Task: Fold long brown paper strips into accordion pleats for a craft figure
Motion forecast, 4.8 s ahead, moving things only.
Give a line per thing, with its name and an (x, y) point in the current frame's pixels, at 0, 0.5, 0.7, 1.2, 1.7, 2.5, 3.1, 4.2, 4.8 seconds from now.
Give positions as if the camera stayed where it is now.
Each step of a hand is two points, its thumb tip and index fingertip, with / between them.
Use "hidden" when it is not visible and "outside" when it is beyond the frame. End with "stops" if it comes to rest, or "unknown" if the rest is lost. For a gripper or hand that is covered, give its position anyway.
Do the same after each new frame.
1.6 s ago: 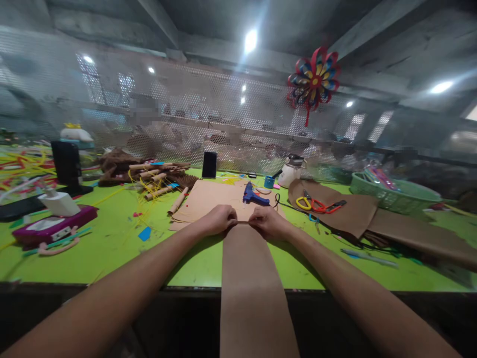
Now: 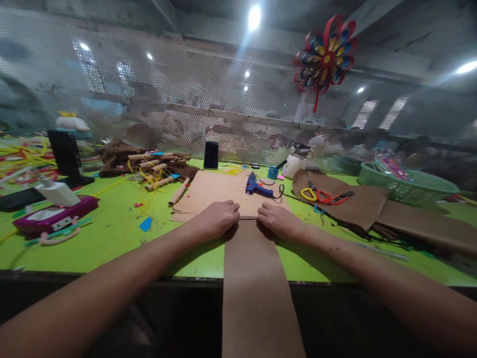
long brown paper strip: (256, 284) (258, 284) (263, 285) (259, 277) (258, 278) (258, 272) (261, 263) (267, 259) (273, 260)
left hand: (235, 220)/(233, 224) (245, 215)/(237, 215) (243, 218)/(236, 220) (243, 211)/(240, 213) (244, 214)/(241, 219) (245, 208)/(240, 216) (242, 204)/(233, 213) (242, 205)/(236, 212) (240, 202)/(239, 209)
right hand: (260, 223)/(263, 224) (261, 223)/(264, 225) (264, 220)/(261, 223) (249, 211)/(250, 214) (249, 211)/(250, 215) (250, 207)/(252, 213) (254, 203)/(251, 203) (254, 196)/(254, 199) (261, 190)/(256, 196)

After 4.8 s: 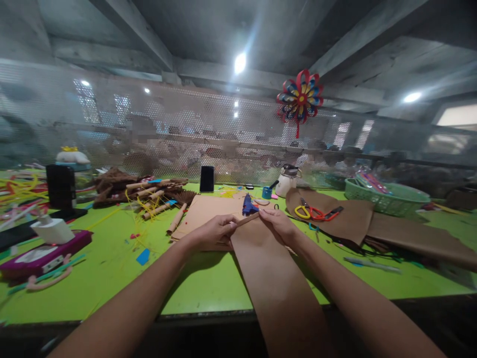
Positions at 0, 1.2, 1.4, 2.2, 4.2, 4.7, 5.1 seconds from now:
long brown paper strip: (277, 284) (268, 279) (267, 278) (265, 283) (296, 277) (294, 275) (286, 262)
left hand: (241, 227)/(240, 233) (238, 227)/(236, 224) (239, 222)/(237, 222) (254, 233)/(259, 231) (233, 240)/(235, 243) (235, 241)/(234, 244) (230, 236)/(237, 240)
right hand: (260, 213)/(255, 219) (264, 213)/(263, 215) (263, 213)/(262, 215) (260, 224)/(257, 225) unknown

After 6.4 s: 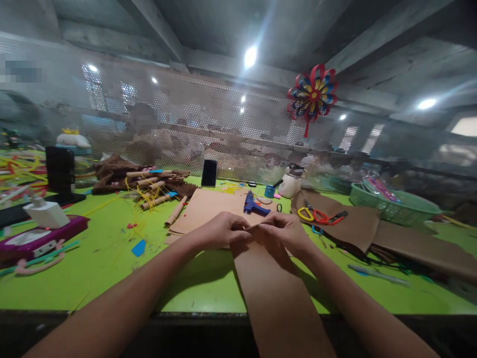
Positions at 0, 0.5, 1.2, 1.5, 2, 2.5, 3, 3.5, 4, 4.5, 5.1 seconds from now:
long brown paper strip: (274, 293) (271, 282) (272, 289) (272, 290) (271, 291) (276, 294) (283, 293) (295, 299) (293, 300) (293, 286) (300, 282)
left hand: (251, 236)/(252, 239) (253, 228)/(254, 234) (255, 231)/(251, 242) (257, 233)/(250, 243) (255, 233)/(244, 243) (258, 231)/(249, 242) (252, 232)/(238, 244) (252, 233)/(241, 243) (250, 234)/(244, 245) (245, 219)/(236, 231) (253, 235)/(256, 239)
right hand: (262, 227)/(263, 229) (261, 227)/(259, 225) (258, 227)/(259, 232) (257, 230)/(258, 233) (263, 222)/(258, 232) (259, 224)/(258, 230) (266, 219)/(263, 225) (267, 218)/(268, 225) (271, 217)/(271, 227) (285, 204)/(272, 213) (257, 220)/(254, 221)

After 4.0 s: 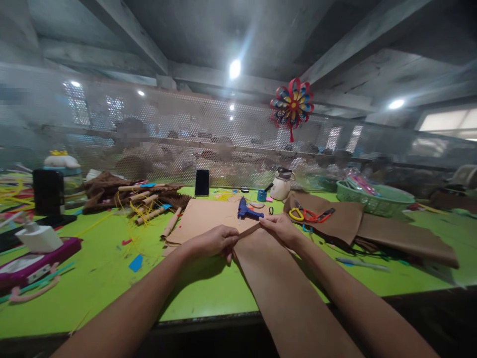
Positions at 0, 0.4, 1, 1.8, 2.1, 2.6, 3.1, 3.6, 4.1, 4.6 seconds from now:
long brown paper strip: (286, 295) (285, 283) (289, 277) (242, 308) (243, 314) (243, 317) (235, 319) (234, 322) (238, 318) (253, 314)
left hand: (243, 239)/(239, 250) (238, 225)/(230, 237) (245, 239)/(249, 243) (232, 237)/(230, 243) (229, 240)/(229, 244) (228, 240)/(230, 241) (220, 242)/(225, 244) (221, 240)/(224, 243) (227, 235)/(223, 243) (238, 233)/(227, 243)
right hand: (262, 221)/(263, 230) (273, 207)/(262, 217) (247, 224)/(245, 225) (240, 237)/(242, 239) (244, 240)/(244, 244) (242, 240)/(240, 244) (247, 240)/(246, 244) (251, 243)/(253, 243) (251, 243)/(250, 244) (248, 239)/(247, 241)

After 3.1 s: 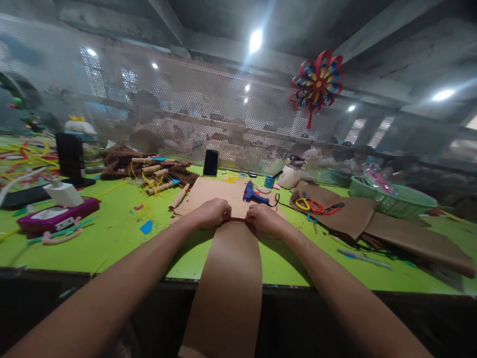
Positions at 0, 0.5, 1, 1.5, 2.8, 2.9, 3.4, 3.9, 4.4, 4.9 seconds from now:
long brown paper strip: (230, 286) (230, 289) (233, 286) (247, 285) (251, 281) (251, 280) (258, 283) (262, 276) (269, 278) (266, 276)
left hand: (222, 219)/(227, 222) (224, 217)/(226, 221) (229, 213)/(225, 220) (241, 212)/(230, 221) (245, 212)/(238, 219) (244, 210)/(238, 218) (243, 213)/(235, 220) (243, 213)/(233, 225) (242, 215)/(233, 224) (239, 207)/(232, 219)
right hand: (249, 221)/(248, 224) (252, 224)/(254, 225) (252, 224)/(252, 224) (250, 220)/(249, 222) (250, 205)/(247, 214) (247, 204)/(247, 213) (250, 207)/(248, 216) (250, 207)/(247, 213) (253, 205)/(253, 216) (258, 201)/(258, 212)

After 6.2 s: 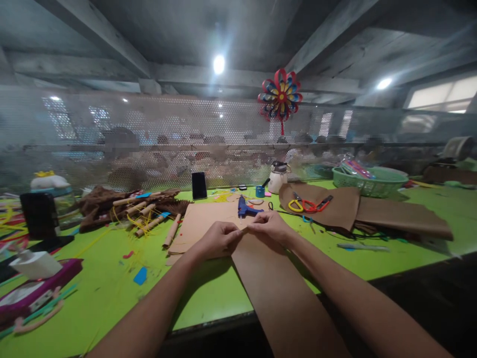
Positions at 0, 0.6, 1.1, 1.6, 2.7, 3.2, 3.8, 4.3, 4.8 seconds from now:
long brown paper strip: (282, 292) (281, 294) (277, 292) (283, 292) (261, 289) (244, 289) (240, 304) (243, 308) (247, 312)
left hand: (246, 232)/(236, 245) (248, 231)/(242, 242) (245, 233)/(247, 237) (243, 234)/(239, 238) (245, 239)/(249, 246) (241, 236)/(241, 238) (238, 238)/(236, 241) (235, 238)/(236, 240) (228, 243)/(232, 245)
right hand: (250, 227)/(253, 229) (250, 227)/(253, 228) (251, 220)/(254, 225) (254, 214)/(263, 222) (253, 230)/(247, 232) (245, 243)/(244, 246) (244, 239)/(244, 243) (246, 238)/(245, 241) (251, 239)/(251, 240)

